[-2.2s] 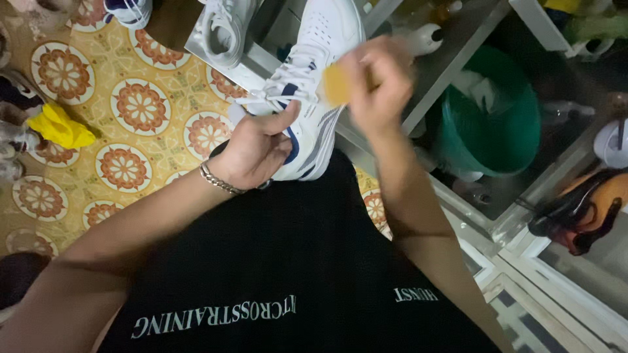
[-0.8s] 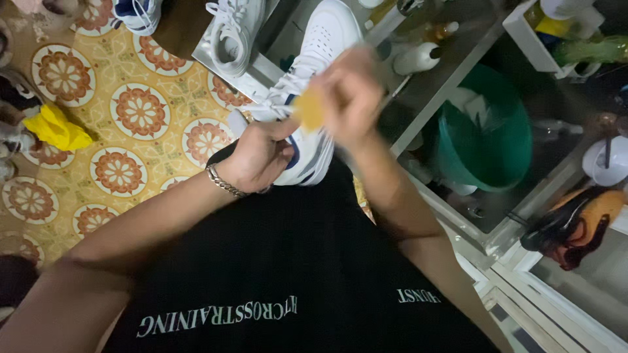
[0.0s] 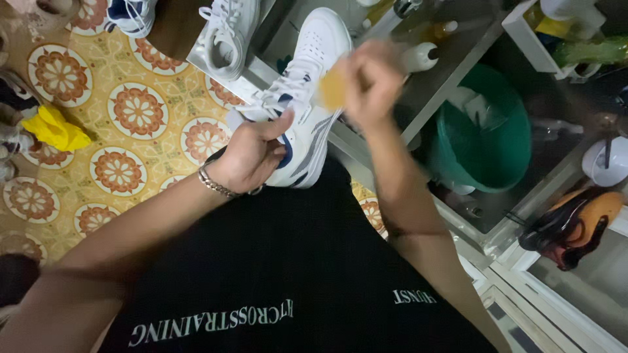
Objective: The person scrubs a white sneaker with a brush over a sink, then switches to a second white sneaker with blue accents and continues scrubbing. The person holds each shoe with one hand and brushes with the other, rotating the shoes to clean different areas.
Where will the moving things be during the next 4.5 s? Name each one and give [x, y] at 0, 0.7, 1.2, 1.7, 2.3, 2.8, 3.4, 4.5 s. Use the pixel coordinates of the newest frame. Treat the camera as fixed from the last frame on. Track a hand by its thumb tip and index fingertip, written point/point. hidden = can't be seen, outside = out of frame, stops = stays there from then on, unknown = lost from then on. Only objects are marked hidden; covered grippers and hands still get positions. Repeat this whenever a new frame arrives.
yellow scrub brush: [336, 88] [358, 38] [384, 30] [352, 78] [306, 155] [287, 157] [294, 160] [301, 149]
white sneaker with navy accents: [307, 98] [287, 94] [274, 95] [301, 108] [324, 112] [304, 96] [304, 98] [291, 103]
left hand: [293, 119]/[295, 113] [267, 106]/[270, 99] [274, 132]/[252, 147] [280, 111]/[269, 136] [304, 129]/[285, 138] [297, 165]/[283, 152] [305, 171]/[285, 158] [304, 169]/[288, 155]
right hand: [335, 73]/[336, 84] [362, 17]/[361, 33] [399, 22]/[384, 12] [390, 67]/[371, 57] [312, 128]/[323, 139] [291, 123]/[305, 138] [291, 129]/[308, 139] [306, 111]/[314, 117]

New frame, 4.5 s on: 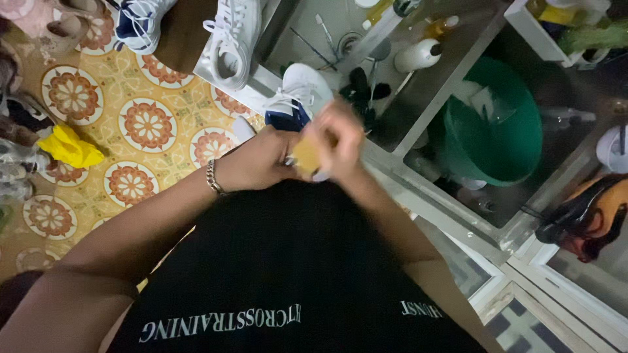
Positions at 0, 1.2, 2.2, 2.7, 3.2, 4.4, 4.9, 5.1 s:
yellow scrub brush: [309, 155] [312, 140] [384, 34] [327, 130] [326, 167] [386, 31] [378, 58] [338, 98]
white sneaker with navy accents: [297, 110] [306, 104] [283, 118] [306, 117] [323, 109] [300, 106] [284, 170] [291, 173]
left hand: [313, 174]/[297, 161] [310, 181]/[311, 150] [291, 186]/[286, 151] [322, 182]/[322, 152] [323, 180]/[312, 167] [300, 129]/[268, 123] [312, 153]/[317, 126] [283, 87]/[330, 140]
right hand: [312, 117]/[321, 123] [313, 97]/[321, 112] [392, 26]/[376, 19] [344, 102]/[343, 107] [327, 138]/[336, 150] [397, 27]/[384, 21] [407, 50]/[375, 42] [348, 71]/[345, 68]

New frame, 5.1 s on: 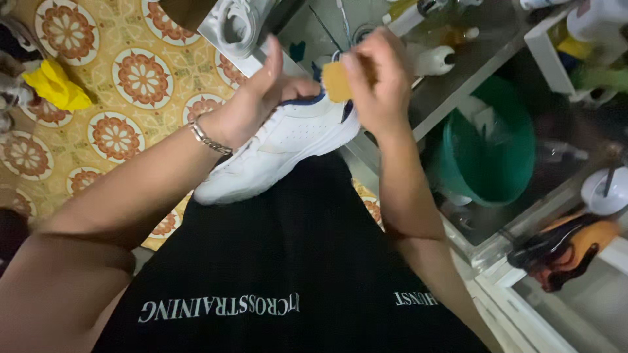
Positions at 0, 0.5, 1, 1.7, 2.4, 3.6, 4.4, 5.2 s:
yellow scrub brush: [343, 80] [307, 134] [335, 101] [310, 131] [343, 104] [398, 60] [398, 34] [369, 114]
white sneaker with navy accents: [280, 147] [265, 166] [279, 150] [268, 152] [283, 144] [285, 127] [284, 131] [308, 155]
left hand: [287, 52]/[327, 121] [259, 38]/[322, 118] [254, 37]/[353, 111] [260, 31]/[338, 116] [268, 41]/[346, 120] [285, 92]/[309, 68] [305, 121]/[296, 107] [346, 147]/[374, 122]
right hand: [359, 53]/[357, 49] [317, 95]/[331, 109] [353, 69]/[357, 75] [318, 92]/[334, 104] [349, 87]/[357, 104] [406, 54]/[393, 56] [415, 32]/[397, 19] [388, 74]/[390, 89]

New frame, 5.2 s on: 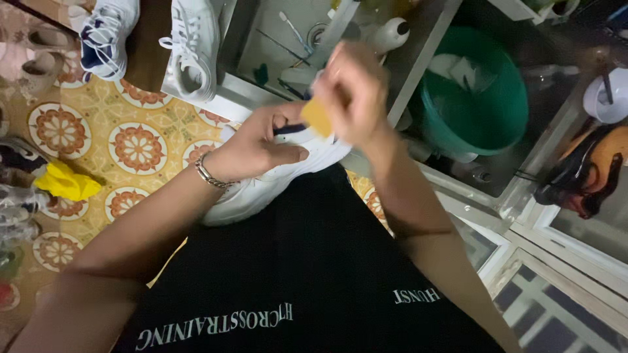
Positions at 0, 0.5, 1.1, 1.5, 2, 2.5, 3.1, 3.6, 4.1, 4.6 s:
yellow scrub brush: [320, 115] [340, 90] [313, 94] [374, 48] [346, 57] [344, 23] [283, 139] [260, 172] [275, 146] [287, 138]
white sneaker with navy accents: [280, 172] [280, 170] [252, 167] [242, 124] [257, 122] [259, 130] [272, 125] [271, 118] [270, 133] [275, 143]
left hand: [312, 152]/[330, 119] [309, 159]/[329, 130] [178, 87]/[316, 96] [229, 96]/[254, 64] [247, 124]/[204, 141] [243, 123]/[206, 146] [274, 102]/[230, 126] [271, 101]/[229, 124] [266, 104]/[248, 135] [265, 112]/[253, 148]
right hand: [320, 73]/[331, 85] [330, 70]/[340, 77] [300, 72]/[320, 82] [374, 39]/[375, 41] [350, 47]/[344, 46] [348, 21]/[340, 11] [269, 127]/[289, 131] [256, 135]/[277, 137] [260, 120]/[284, 120] [266, 127]/[292, 133]

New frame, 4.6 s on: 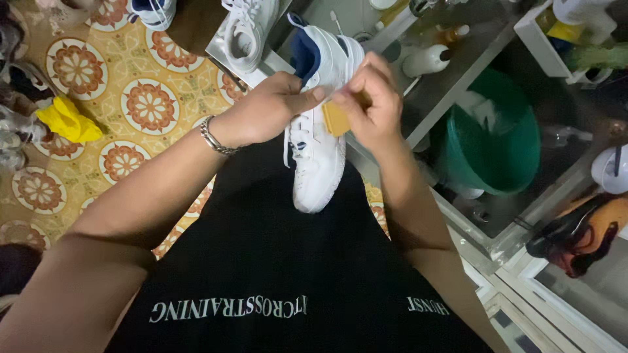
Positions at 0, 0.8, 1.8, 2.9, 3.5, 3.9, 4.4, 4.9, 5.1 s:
yellow scrub brush: [341, 114] [329, 122] [427, 74] [463, 76] [475, 87] [457, 74] [356, 101] [379, 74] [367, 85]
white sneaker with navy accents: [318, 120] [318, 118] [323, 100] [337, 78] [412, 69] [349, 99] [303, 139] outside outside
left hand: [318, 86]/[295, 119] [320, 90]/[294, 122] [296, 77]/[280, 107] [325, 133]/[288, 130] [365, 136]/[342, 119] [353, 116]/[360, 63] [350, 134]/[360, 100] outside outside
right hand: [325, 97]/[344, 110] [308, 107]/[324, 113] [436, 51]/[437, 52] [529, 67]/[496, 52] [494, 94]/[481, 54] [500, 92]/[509, 18] [369, 60]/[386, 75] [401, 57]/[383, 57] [375, 71]/[365, 76]

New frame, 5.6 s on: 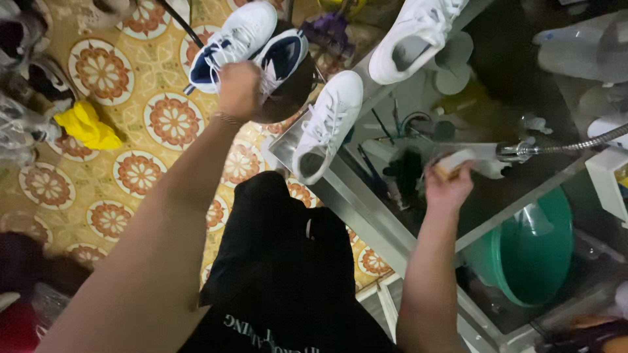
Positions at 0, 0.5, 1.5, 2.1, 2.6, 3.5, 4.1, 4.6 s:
yellow scrub brush: [453, 164] [481, 160] [419, 294] [399, 342] outside [355, 328] [451, 157] [450, 144]
white sneaker with navy accents: [277, 67] [283, 181] stops
white sneaker with navy accents: [232, 44] [241, 40] [390, 301] [400, 276] [390, 266] [385, 274] [345, 272] outside
left hand: [258, 98]/[264, 84] [226, 80]/[216, 67] outside/[399, 296] [384, 335]/[392, 310] [369, 334]/[384, 299] [371, 348]/[376, 308] [318, 299]/[314, 307] [351, 347]/[336, 333]
right hand: [464, 164]/[457, 156] [496, 161]/[487, 144] [433, 288]/[430, 285] [412, 323]/[412, 328] [406, 326]/[404, 329] [374, 297]/[377, 303] [472, 160]/[443, 145] [467, 138]/[455, 126]

